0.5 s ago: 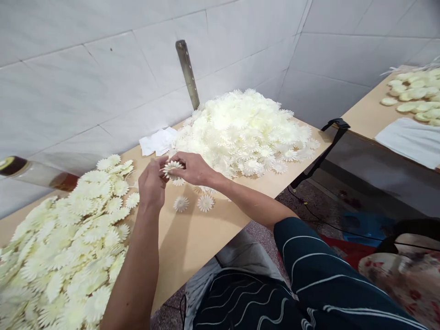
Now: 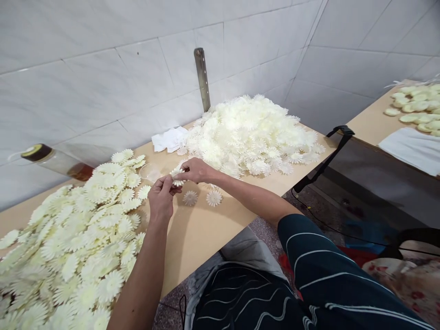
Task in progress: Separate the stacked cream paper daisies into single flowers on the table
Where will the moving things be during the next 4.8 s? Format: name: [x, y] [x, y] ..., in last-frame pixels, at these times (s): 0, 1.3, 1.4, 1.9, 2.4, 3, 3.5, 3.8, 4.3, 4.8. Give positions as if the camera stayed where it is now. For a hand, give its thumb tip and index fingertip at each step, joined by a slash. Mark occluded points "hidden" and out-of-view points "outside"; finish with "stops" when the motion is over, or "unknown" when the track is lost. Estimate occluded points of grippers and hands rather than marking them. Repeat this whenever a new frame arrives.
stack of cream paper daisies: [177, 178] [177, 189] [178, 187] [175, 188] [173, 186] [176, 189] [178, 194] [178, 190] [174, 190] [174, 189]
left hand: [173, 174]/[171, 180] [173, 185]/[176, 192] [169, 185]/[175, 192] [164, 183]/[170, 193] [171, 185]/[168, 194] [172, 184]/[170, 194] [172, 185]/[173, 196] [171, 182]/[172, 192] [167, 180]/[167, 194] [167, 180]/[167, 194]
right hand: [173, 179]/[185, 178] [167, 183]/[188, 188] [170, 181]/[183, 185] [171, 190]/[179, 188] [169, 191]/[173, 181] [170, 182]/[182, 187] [166, 193]/[180, 190] [171, 185]/[177, 187] [170, 192]/[180, 184] [174, 185]/[178, 185]

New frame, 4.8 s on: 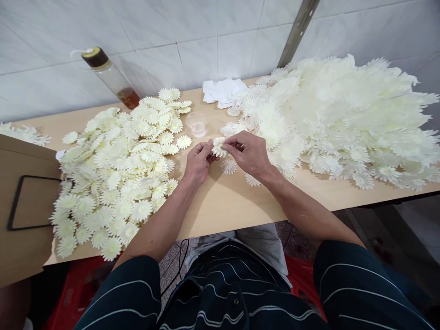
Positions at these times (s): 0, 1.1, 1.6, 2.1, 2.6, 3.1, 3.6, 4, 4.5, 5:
stack of cream paper daisies: [219, 148] [220, 147] [219, 149] [214, 159] [216, 147] [212, 152] [217, 154] [216, 154] [217, 151] [220, 150]
left hand: [216, 134]/[209, 149] [222, 146]/[214, 144] [218, 146]/[215, 141] [208, 151]/[214, 150] [227, 141]/[219, 147] [218, 137]/[215, 145] [216, 139]/[215, 145] [219, 139]/[217, 145] [215, 136]/[216, 144] [216, 135]/[216, 146]
right hand: [221, 144]/[224, 145] [227, 142]/[224, 145] [226, 144]/[226, 145] [234, 140]/[234, 141] [226, 143]/[222, 144] [239, 151]/[253, 157] [214, 149]/[223, 150] [213, 146]/[228, 154] [218, 140]/[232, 157] [217, 146]/[235, 152]

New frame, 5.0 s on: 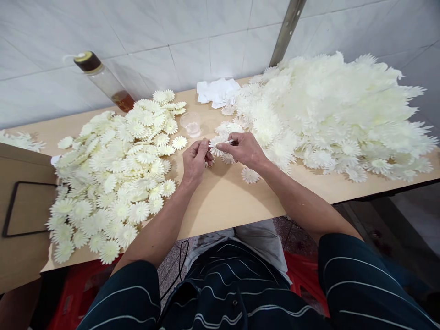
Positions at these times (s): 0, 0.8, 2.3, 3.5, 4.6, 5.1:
stack of cream paper daisies: [214, 148] [211, 150] [213, 148] [217, 151] [218, 150] [209, 158]
single cream paper daisy: hidden hidden hidden hidden [220, 145] [205, 135]
left hand: [210, 135]/[211, 145] [215, 139]/[209, 151] [214, 138]/[207, 145] [216, 139]/[215, 145] [220, 145]/[215, 151] [207, 136]/[205, 143]
right hand: [211, 145]/[230, 150] [216, 135]/[239, 153] [266, 104]/[268, 106] [214, 136]/[237, 154] [218, 151]/[231, 156] [226, 144]/[231, 152]

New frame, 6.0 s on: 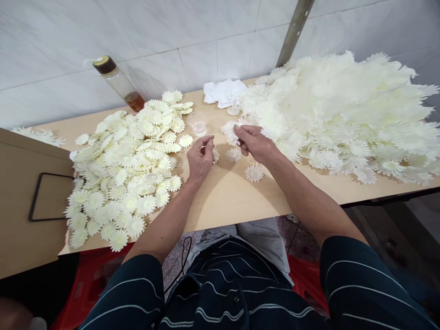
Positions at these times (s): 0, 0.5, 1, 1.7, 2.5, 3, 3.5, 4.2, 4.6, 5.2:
stack of cream paper daisies: [214, 156] [217, 154] [219, 151] [218, 149] [214, 153] [212, 155] [218, 158] [222, 147] [223, 145] [235, 130]
left hand: [215, 137]/[214, 138] [220, 140]/[221, 143] [225, 142]/[218, 144] [223, 140]/[218, 145] [221, 144]/[221, 145] [204, 140]/[207, 140] [218, 151]/[213, 152] [222, 138]/[212, 147] [217, 135]/[213, 144] [228, 118]/[226, 135]
right hand: [226, 120]/[243, 138] [227, 124]/[240, 146] [221, 133]/[239, 151] [249, 113]/[254, 108] [236, 124]/[248, 139] [233, 147]/[233, 145] [239, 136]/[241, 142] [216, 148]/[229, 151] [223, 142]/[239, 149] [235, 116]/[251, 135]

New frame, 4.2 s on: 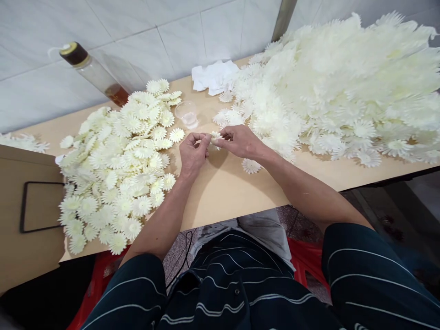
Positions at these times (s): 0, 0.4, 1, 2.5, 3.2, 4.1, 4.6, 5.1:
stack of cream paper daisies: [214, 140] [215, 138] [226, 120] [224, 116] [222, 119] [219, 122] [219, 120] [217, 119]
left hand: [214, 130]/[204, 141] [207, 127]/[205, 137] [218, 106]/[218, 126] [225, 111]/[220, 126] [220, 113]/[217, 127] [217, 113]/[216, 126] [213, 111]/[214, 128] [218, 115]/[215, 125]
right hand: [208, 141]/[223, 143] [215, 134]/[233, 141] [224, 104]/[244, 124] [220, 107]/[237, 116] [235, 86]/[251, 109] [210, 117]/[235, 123] [210, 111]/[235, 121] [209, 118]/[233, 124]

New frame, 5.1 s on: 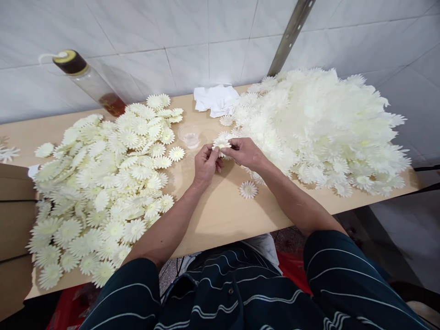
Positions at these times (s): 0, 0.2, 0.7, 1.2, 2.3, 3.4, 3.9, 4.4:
right hand: [215, 147]/[236, 152] [215, 147]/[238, 153] [216, 151]/[237, 157] [232, 144]/[243, 150] [220, 142]/[236, 150] [215, 146]/[239, 154] [232, 141]/[245, 149] [235, 126]/[249, 151]

